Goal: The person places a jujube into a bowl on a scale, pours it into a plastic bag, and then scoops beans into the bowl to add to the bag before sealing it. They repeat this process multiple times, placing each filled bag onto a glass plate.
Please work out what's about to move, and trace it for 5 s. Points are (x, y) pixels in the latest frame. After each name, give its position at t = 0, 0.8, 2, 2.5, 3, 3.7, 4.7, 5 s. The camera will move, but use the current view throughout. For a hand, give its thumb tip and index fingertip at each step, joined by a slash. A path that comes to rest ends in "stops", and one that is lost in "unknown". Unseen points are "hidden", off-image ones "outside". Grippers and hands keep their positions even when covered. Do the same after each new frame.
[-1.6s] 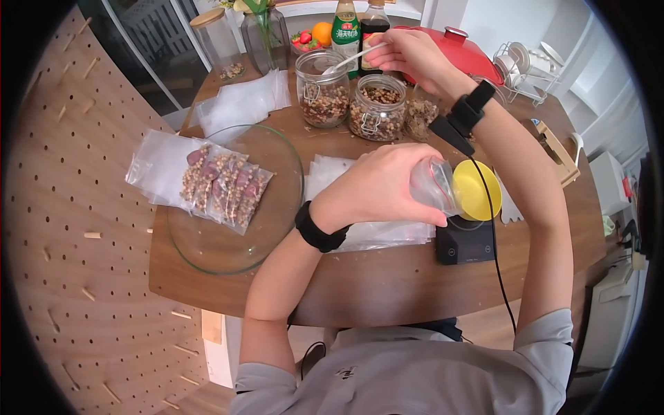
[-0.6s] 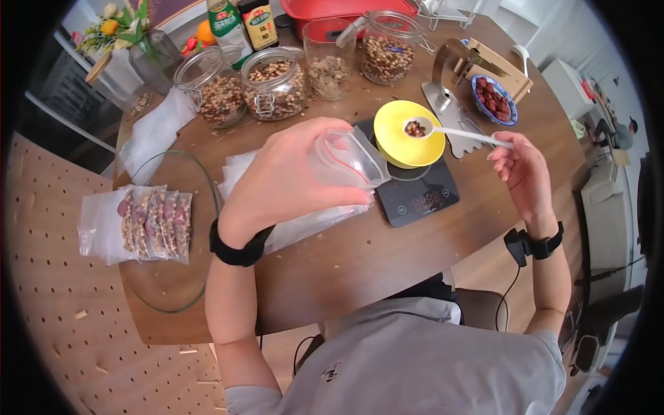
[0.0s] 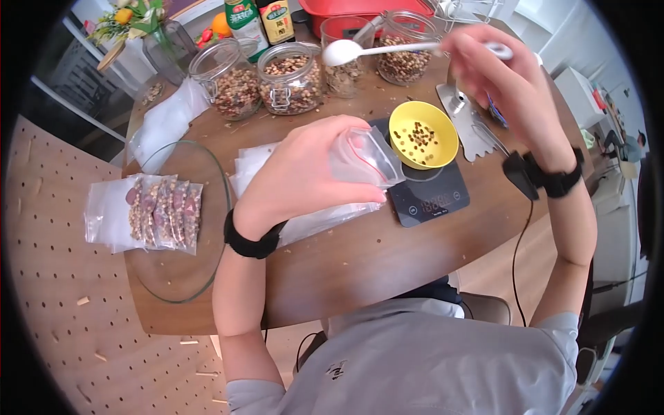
white long-handled spoon: (405, 48) (311, 55) (311, 55) (311, 55) (311, 55) (311, 55) (299, 55) (313, 49)
yellow bowl: (423, 135) (423, 135) (423, 135) (431, 120) (381, 84) (425, 119) (424, 135) (424, 135)
clear zip bag: (362, 161) (357, 157) (364, 156) (368, 150) (339, 125) (329, 124) (372, 146) (368, 146)
left hand: (373, 198)/(364, 127) (372, 194)/(358, 126) (367, 187)/(369, 121) (378, 177)/(364, 118) (372, 153)/(343, 91) (345, 154)/(335, 89) (387, 179)/(372, 97) (383, 175)/(367, 95)
right hand: (460, 46)/(444, 56) (460, 115)/(461, 126) (453, 189)/(460, 159) (453, 158)/(466, 135) (429, 136)/(417, 114) (448, 146)/(454, 135) (296, 42)/(302, 51) (334, 13)/(322, 32)

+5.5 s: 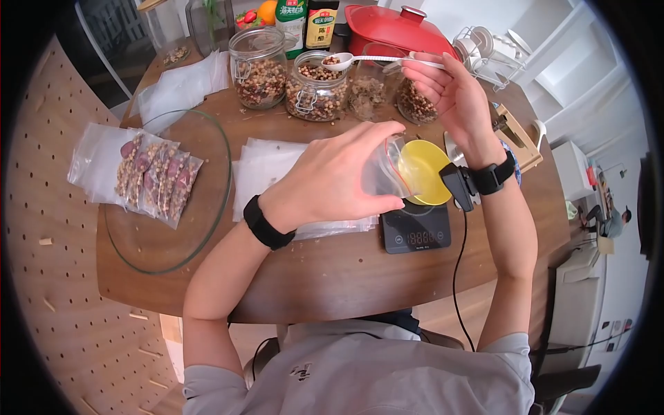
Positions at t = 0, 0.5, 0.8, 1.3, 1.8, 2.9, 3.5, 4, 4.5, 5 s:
white long-handled spoon: (382, 59) (469, 181) (461, 179) (484, 83) (396, 76) (390, 84) stops
yellow bowl: (425, 173) (425, 173) (425, 173) (425, 173) (425, 173) (425, 173) (450, 176) (432, 130) (447, 136) (419, 190)
clear zip bag: (387, 172) (384, 167) (384, 167) (386, 168) (387, 166) (384, 175) (395, 184) (383, 160) stops
left hand: (392, 201)/(400, 127) (382, 196)/(396, 122) (376, 192)/(398, 122) (382, 199)/(400, 125) (390, 200)/(395, 125) (383, 198)/(399, 132) (389, 208)/(407, 149) (395, 185)/(383, 106) (395, 184)/(385, 107) (395, 183)/(387, 113)
right hand: (447, 53)/(417, 55) (521, 198)/(497, 188) (493, 219)/(479, 215) (546, 102)/(530, 106) (404, 53)/(404, 63) (408, 284)/(423, 267) (451, 213)/(467, 198) (452, 181)/(455, 152) (465, 183)/(476, 163) (432, 222)/(439, 203)

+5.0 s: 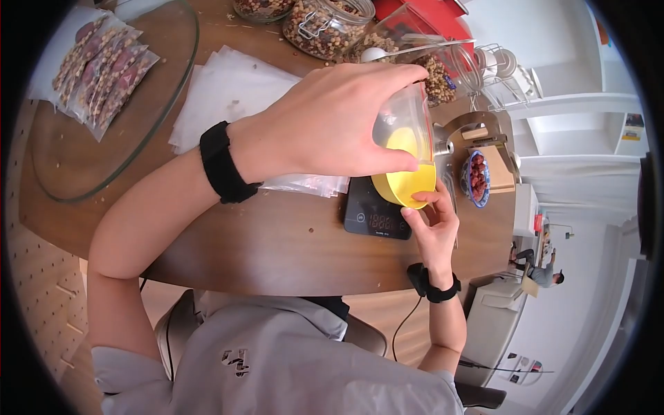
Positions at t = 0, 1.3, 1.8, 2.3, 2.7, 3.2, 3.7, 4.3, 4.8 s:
white long-handled spoon: (415, 49) (418, 42) (415, 31) (411, 37) (408, 39) (411, 46) (412, 46) (453, 46) (509, 118)
clear zip bag: (399, 127) (395, 162) (397, 162) (397, 163) (398, 164) (397, 166) (398, 165) (399, 163) (404, 156)
left hand: (398, 155)/(425, 72) (389, 186)/(427, 115) (391, 186)/(428, 116) unknown
right hand: (403, 210)/(417, 193) (458, 26)/(445, 33) (455, 11)/(442, 19) (443, 13)/(433, 23) (443, 15)/(430, 25) (448, 26)/(435, 32) (456, 32)/(442, 36) (502, 67)/(488, 61) (548, 156)/(535, 143)

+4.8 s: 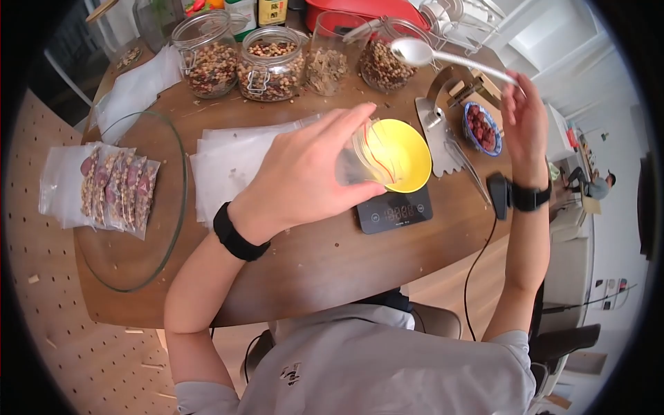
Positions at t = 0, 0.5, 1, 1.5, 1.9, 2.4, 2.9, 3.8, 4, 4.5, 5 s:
white long-handled spoon: (462, 62) (466, 161) (451, 30) (424, 48) (424, 48) (424, 48) (424, 48) (424, 48) (424, 48) (424, 48) (424, 38)
yellow bowl: (396, 157) (396, 157) (396, 157) (396, 157) (396, 157) (396, 157) (447, 165) (426, 116) (432, 125) (402, 155) (402, 155)
clear zip bag: (363, 159) (363, 156) (360, 155) (363, 157) (356, 159) (358, 158) (374, 169) (355, 144) (359, 140) stops
left hand: (367, 187)/(374, 106) (363, 185)/(374, 104) (371, 187)/(374, 104) (367, 186)/(369, 106) (357, 179)/(371, 106) (362, 185)/(372, 108) (372, 198)/(386, 124) (371, 176)/(354, 69) (362, 172)/(350, 68) (365, 176)/(353, 71) (367, 177)/(355, 70)
right hand: (520, 75)/(502, 70) (507, 180)/(496, 172) (482, 12)/(475, 24) (494, 111)/(496, 106) (420, 257)/(438, 242) (417, 218)/(432, 190) (453, 199)/(472, 187) (450, 170)/(468, 155) (443, 167)/(457, 154) (436, 144)/(452, 109) (426, 25)/(423, 31)

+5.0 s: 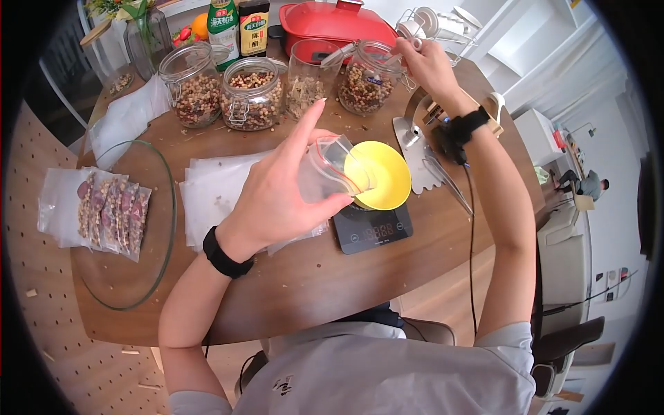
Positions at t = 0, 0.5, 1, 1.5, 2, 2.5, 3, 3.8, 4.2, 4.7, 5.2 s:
white long-handled spoon: (394, 59) (402, 68) (440, 73) (429, 200) (457, 116) (400, 66) stops
yellow bowl: (378, 176) (378, 176) (378, 176) (378, 176) (378, 176) (378, 176) (378, 176) (382, 181) (421, 166) (364, 136) (380, 132)
clear zip bag: (330, 171) (329, 172) (332, 173) (331, 176) (331, 170) (335, 172) (332, 177) (338, 180) (344, 186) (314, 167) (316, 173)
left hand: (339, 200)/(320, 101) (341, 200)/(320, 102) (344, 202)/(322, 103) (341, 203)/(325, 106) (340, 199)/(323, 100) (344, 202)/(326, 99) (342, 200)/(328, 106) (346, 208)/(336, 111) (345, 213)/(342, 122) (335, 192)/(305, 97) (337, 196)/(312, 100)
right hand: (396, 46)/(394, 52) (443, 61)/(420, 65) (486, 82)/(457, 75) (487, 211)/(453, 203) (493, 129)/(467, 131) (403, 52)/(404, 55) (407, 271)/(426, 265) (394, 220)/(409, 202) (434, 205)/(453, 188) (408, 186)/(407, 170) (420, 172)/(433, 166)

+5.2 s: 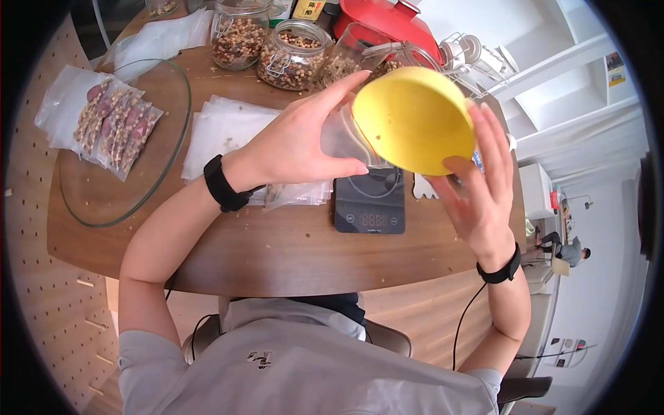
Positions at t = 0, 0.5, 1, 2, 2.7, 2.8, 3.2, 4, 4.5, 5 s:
yellow bowl: (414, 121) (435, 105) (382, 163) stops
clear zip bag: (345, 137) (340, 128) (342, 100) (393, 105) (449, 103) (450, 103) (410, 132) (360, 237) (243, 142) (114, 123)
left hand: (358, 165)/(364, 71) (351, 154)/(361, 58) (366, 137)/(340, 23) (373, 115)/(374, 109) (387, 156)/(397, 126) (384, 157)/(392, 128) (333, 189)/(341, 145) (337, 240)/(345, 219) (216, 172)/(234, 172) (102, 122)/(112, 120)
right hand: (440, 167)/(456, 163) (442, 159)/(465, 146) (384, 198)/(399, 188) (398, 134)/(389, 129) (507, 93)/(497, 81) (510, 93)/(504, 82) (477, 119)/(476, 120) (414, 212)/(420, 198) (474, 153)/(476, 145) (465, 160)/(467, 153)

